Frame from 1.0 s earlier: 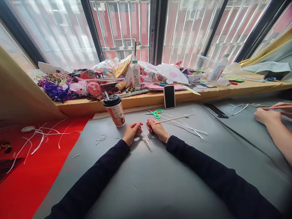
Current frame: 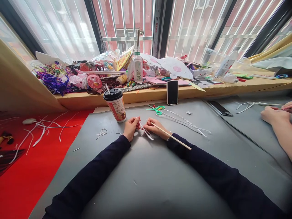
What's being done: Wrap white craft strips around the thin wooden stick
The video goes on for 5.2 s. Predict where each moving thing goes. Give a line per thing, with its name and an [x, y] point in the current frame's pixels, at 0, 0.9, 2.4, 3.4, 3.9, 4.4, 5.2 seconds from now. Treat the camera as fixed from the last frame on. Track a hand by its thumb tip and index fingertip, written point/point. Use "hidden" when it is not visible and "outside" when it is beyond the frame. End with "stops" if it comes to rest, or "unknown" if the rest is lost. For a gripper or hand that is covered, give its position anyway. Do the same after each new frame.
thin wooden stick: [171, 136] [171, 136] [169, 131] [166, 140] [165, 142] [158, 143] [158, 146]
bunch of white craft strips: [145, 131] [143, 128] [140, 120] [139, 122] stops
left hand: [140, 118]/[140, 121] [138, 116]/[137, 120] [135, 116]/[136, 115] stops

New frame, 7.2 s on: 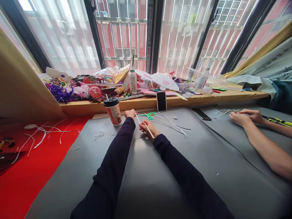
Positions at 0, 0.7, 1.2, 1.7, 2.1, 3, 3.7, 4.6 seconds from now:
thin wooden stick: [149, 131] [161, 141] [162, 146] [158, 150] [159, 152] [155, 151] stops
bunch of white craft strips: [138, 120] [133, 124] [132, 127] [133, 133] [132, 129] stops
right hand: [139, 123]/[145, 125] [137, 131]/[143, 132] [137, 135]/[144, 134] stops

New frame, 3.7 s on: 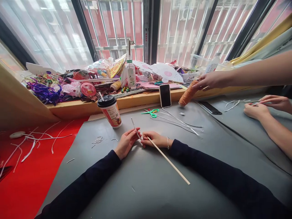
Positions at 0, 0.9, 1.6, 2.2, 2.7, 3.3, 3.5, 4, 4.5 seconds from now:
thin wooden stick: [168, 160] [166, 162] [181, 179] [231, 120] [218, 114] [207, 109] [216, 86] [205, 91] [165, 117]
bunch of white craft strips: [138, 134] [138, 133] [138, 134] [138, 134] [139, 135] [139, 137] [139, 137] [138, 137] [152, 143]
left hand: [136, 131]/[140, 129] [137, 131]/[140, 129] [139, 132]/[141, 129] [139, 131]/[141, 129] [139, 131]/[142, 129] [141, 132]/[143, 130] [140, 133]/[143, 131] [139, 133]/[142, 132] [162, 136]/[156, 140]
right hand: [142, 143]/[149, 140] [142, 143]/[149, 141] [173, 141]/[170, 140] [220, 114]/[227, 113] unknown

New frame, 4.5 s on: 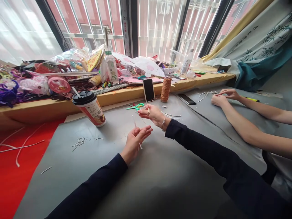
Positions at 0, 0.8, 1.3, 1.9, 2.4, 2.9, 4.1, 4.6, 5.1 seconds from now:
thin wooden stick: [148, 111] [152, 108] [176, 109] [184, 120] [143, 128] [150, 132] [151, 125] [153, 124] [151, 119]
bunch of white craft strips: [138, 136] [132, 135] [132, 136] [135, 134] [113, 132] [120, 130] [129, 125] [130, 122] [133, 125]
thin piece of twine: hidden hidden [176, 170] [223, 167] [197, 144] [179, 128] stops
left hand: [146, 129]/[141, 133] [142, 131]/[134, 135] [142, 132]/[133, 137] [135, 126]/[138, 133] [115, 122]/[116, 126] [122, 123]/[125, 123] [130, 132]/[131, 132] [128, 127]/[130, 132] [132, 133]/[131, 140]
right hand: [139, 112]/[148, 109] [143, 111]/[151, 110] [156, 115]/[160, 116] [190, 107]/[191, 106] [124, 118]/[128, 122] [126, 118]/[122, 119] [131, 114]/[129, 118] [136, 111]/[134, 114] [135, 113]/[134, 117]

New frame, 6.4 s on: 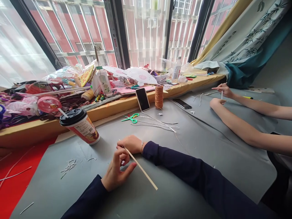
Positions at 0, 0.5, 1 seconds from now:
thin wooden stick: [141, 168] [142, 138] [143, 146]
bunch of white craft strips: [122, 155] [119, 149] [120, 142]
left hand: [132, 162]/[130, 157] [134, 164]/[128, 174] [112, 145]/[112, 155]
right hand: [118, 147]/[122, 148] [119, 137]/[121, 143] [127, 127]/[126, 133]

